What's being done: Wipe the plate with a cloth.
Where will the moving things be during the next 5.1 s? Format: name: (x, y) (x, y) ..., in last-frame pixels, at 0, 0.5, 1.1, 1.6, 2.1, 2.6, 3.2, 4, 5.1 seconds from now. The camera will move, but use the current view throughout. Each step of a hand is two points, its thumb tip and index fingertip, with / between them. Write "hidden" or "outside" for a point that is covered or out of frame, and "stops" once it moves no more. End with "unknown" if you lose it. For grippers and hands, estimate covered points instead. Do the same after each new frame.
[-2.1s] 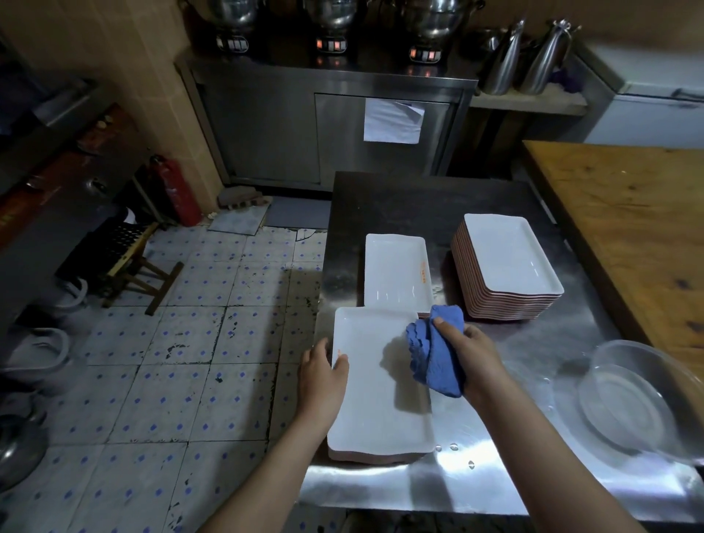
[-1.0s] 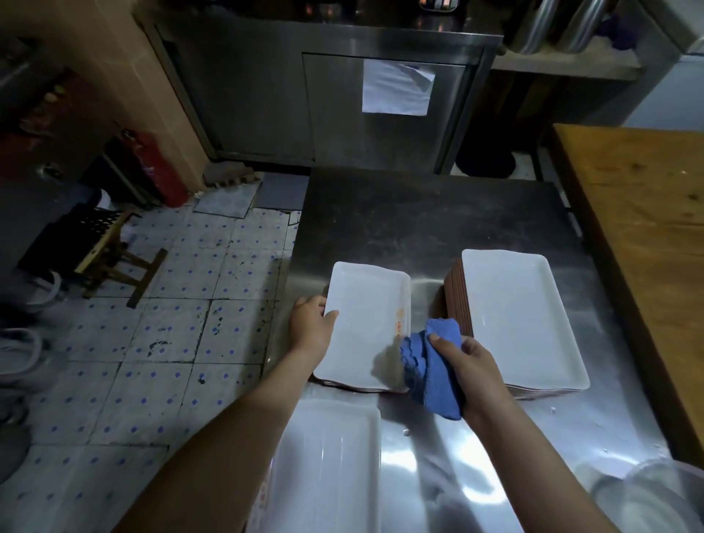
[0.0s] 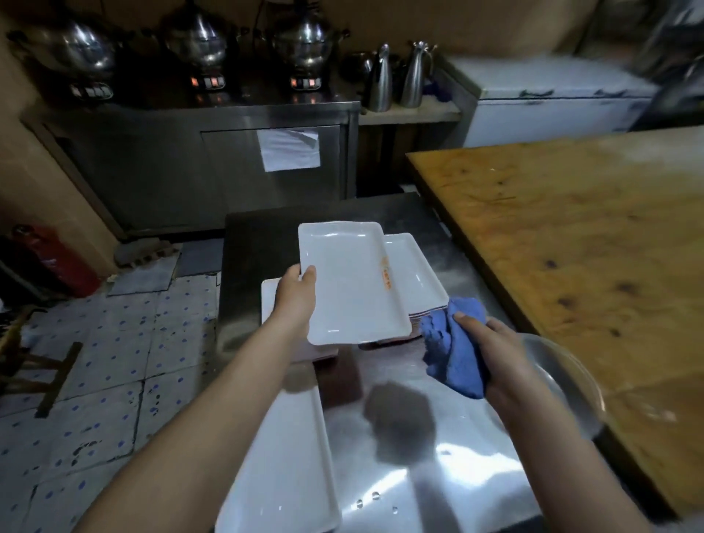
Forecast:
blue cloth: (453, 347) (652, 379) (695, 383) (684, 380) (668, 382) (668, 380) (613, 339) (263, 390) (243, 313)
white rectangular plate: (352, 282) (540, 286) (640, 292) (623, 295) (616, 309) (619, 308) (543, 311) (234, 360) (262, 423)
left hand: (310, 264)/(314, 265) (481, 257)/(486, 256) (581, 264)/(565, 244) (562, 269)/(545, 251) (553, 281)/(540, 262) (557, 280)/(540, 262) (477, 282)/(478, 278) (214, 336)/(242, 333) (213, 336)/(251, 328)
right hand: (450, 313)/(453, 322) (648, 342)/(648, 352) (693, 344)/(693, 354) (679, 340)/(677, 352) (663, 345)/(667, 355) (661, 343)/(667, 355) (610, 311)/(606, 307) (263, 348)/(261, 284) (233, 323)/(229, 265)

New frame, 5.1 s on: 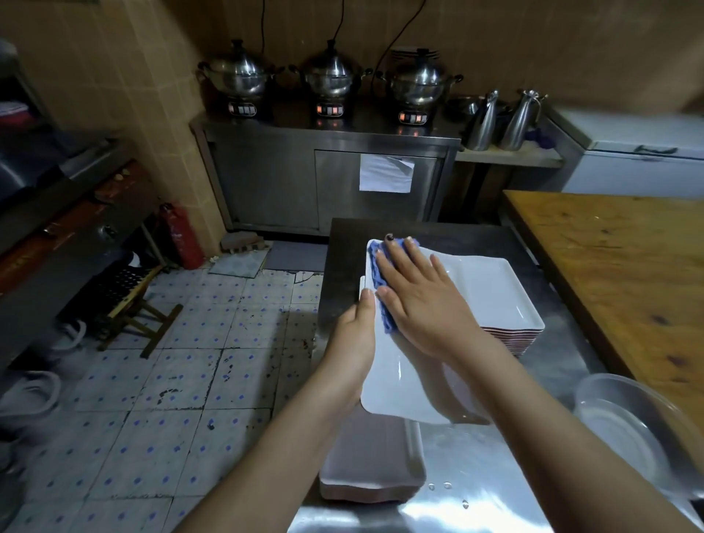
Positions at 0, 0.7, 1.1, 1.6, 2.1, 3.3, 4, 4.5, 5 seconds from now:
blue cloth: (385, 277) (409, 319) (416, 301) (407, 273) (406, 314) (398, 333) (403, 342) stops
white rectangular plate: (412, 346) (388, 312) (397, 313) (397, 322) (397, 330) (384, 338) (387, 337) (385, 346) (389, 363)
left hand: (369, 285)/(391, 289) (350, 274)/(371, 290) (355, 271)/(377, 291) (364, 283)/(384, 300) (356, 284)/(377, 305) (349, 288)/(357, 317) (355, 292)/(367, 314) (350, 295)/(364, 317) (347, 308)/(366, 331)
right hand: (381, 281)/(379, 240) (409, 338)/(417, 328) (417, 315)/(425, 314) (401, 278)/(412, 255) (413, 322)/(412, 304) (402, 336)/(396, 330) (409, 326)/(408, 300) (414, 323)/(416, 302) (422, 323)/(423, 307)

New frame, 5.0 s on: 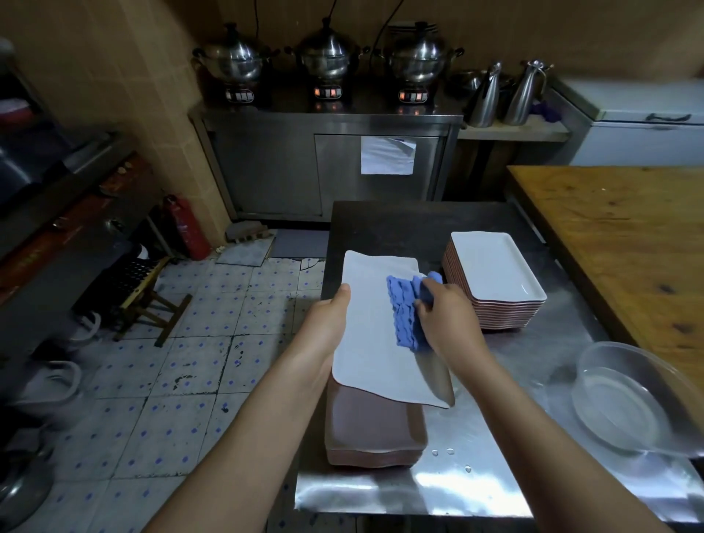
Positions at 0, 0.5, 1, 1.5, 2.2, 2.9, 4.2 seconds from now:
blue cloth: (407, 311) (477, 341) (468, 382) (446, 384) (520, 356) (653, 373) (670, 381)
white rectangular plate: (386, 330) (386, 355) (379, 379) (376, 382) (381, 380) stops
left hand: (346, 281)/(365, 303) (342, 321)/(353, 334) (338, 349)/(347, 361) (341, 363)/(336, 367) (405, 304)/(384, 276) (531, 275)/(509, 255) (575, 290)/(552, 281)
right hand: (422, 295)/(422, 280) (492, 319)/(493, 302) (473, 359)/(477, 348) (444, 360)/(449, 359) (520, 345)/(510, 328) (641, 322)/(646, 340) (663, 321)/(666, 348)

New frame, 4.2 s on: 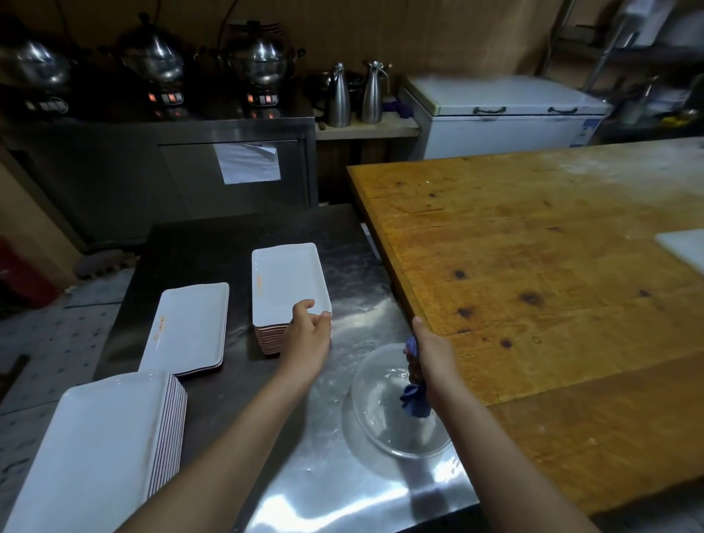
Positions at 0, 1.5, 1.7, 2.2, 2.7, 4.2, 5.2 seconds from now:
blue cloth: (415, 382) (406, 340) (408, 342) (407, 343) (407, 357) (202, 310) (227, 327)
left hand: (324, 308)/(313, 298) (322, 310)/(311, 299) (319, 316)/(310, 304) (317, 319)/(309, 307) (312, 322)/(304, 313) (138, 308)/(140, 308) (142, 305)/(137, 313)
right hand: (413, 321)/(409, 351) (409, 318)/(407, 356) (418, 323)/(412, 358) (418, 338)/(408, 322) (403, 325)/(391, 349) (202, 301)/(201, 306) (226, 308)/(231, 317)

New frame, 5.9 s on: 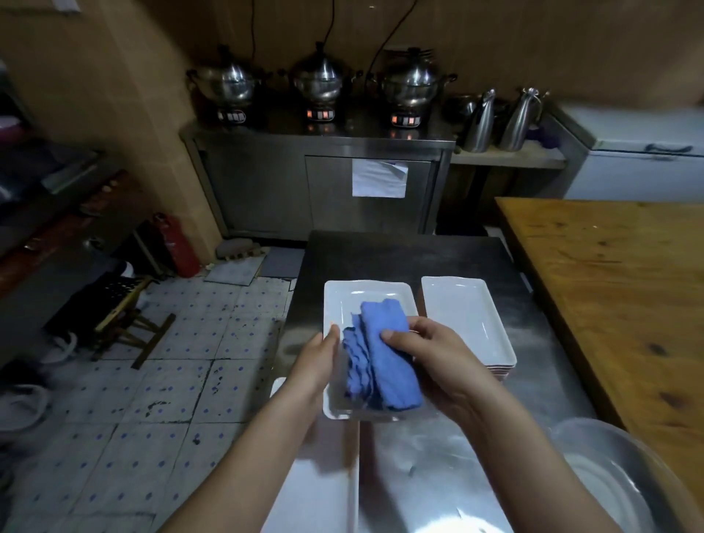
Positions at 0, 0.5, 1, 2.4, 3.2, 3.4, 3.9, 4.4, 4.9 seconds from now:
blue cloth: (380, 355) (402, 479) (369, 380) (355, 369) (369, 362) (320, 375) (326, 414) (329, 408) (266, 434)
white rectangular plate: (365, 341) (428, 422) (380, 442) (319, 448) (319, 466) (322, 444) (292, 426) (286, 436) (301, 440)
left hand: (337, 324)/(352, 335) (364, 382)/(383, 388) (320, 370)/(350, 379) (279, 376)/(303, 401) (291, 382)/(314, 410) (281, 375)/(310, 374) (250, 368)/(283, 381) (249, 372)/(280, 387) (250, 382)/(285, 386)
right hand: (380, 336)/(380, 332) (402, 447)/(388, 384) (375, 366)/(383, 320) (353, 358)/(367, 314) (367, 360)/(391, 318) (305, 383)/(324, 333) (326, 416)/(335, 352) (327, 421)/(342, 370) (251, 448)/(266, 376)

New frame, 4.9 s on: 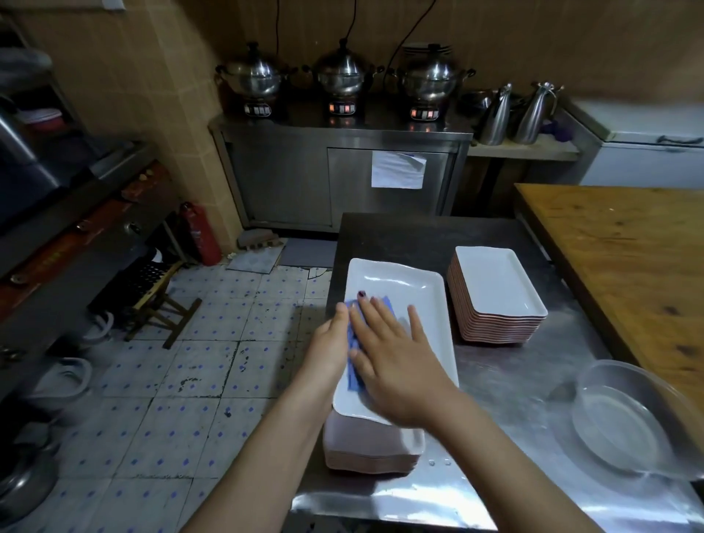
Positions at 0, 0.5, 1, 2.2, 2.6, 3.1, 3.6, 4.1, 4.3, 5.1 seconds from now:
blue cloth: (359, 339) (371, 342) (380, 331) (419, 320) (432, 330) (442, 355) (428, 361) (435, 334) (440, 314) (455, 301)
white rectangular plate: (394, 335) (386, 340) (382, 335) (394, 334) (390, 348) (371, 385) (374, 388) (365, 401) stops
left hand: (344, 299)/(366, 308) (342, 304)/(362, 319) (342, 297)/(362, 313) (352, 293)/(372, 308) (347, 311)/(365, 324) (339, 348)/(351, 366) (336, 364)/(334, 383) (341, 324)/(332, 325) (366, 295)/(363, 303) (370, 274)/(367, 285)
right hand: (353, 343)/(352, 300) (365, 357)/(370, 307) (377, 348)/(378, 299) (422, 314)/(441, 284) (431, 318)/(456, 274) (447, 344)/(444, 344) (431, 350)/(427, 347) (438, 318)/(431, 322) (443, 298)/(439, 303) (455, 288)/(454, 289)

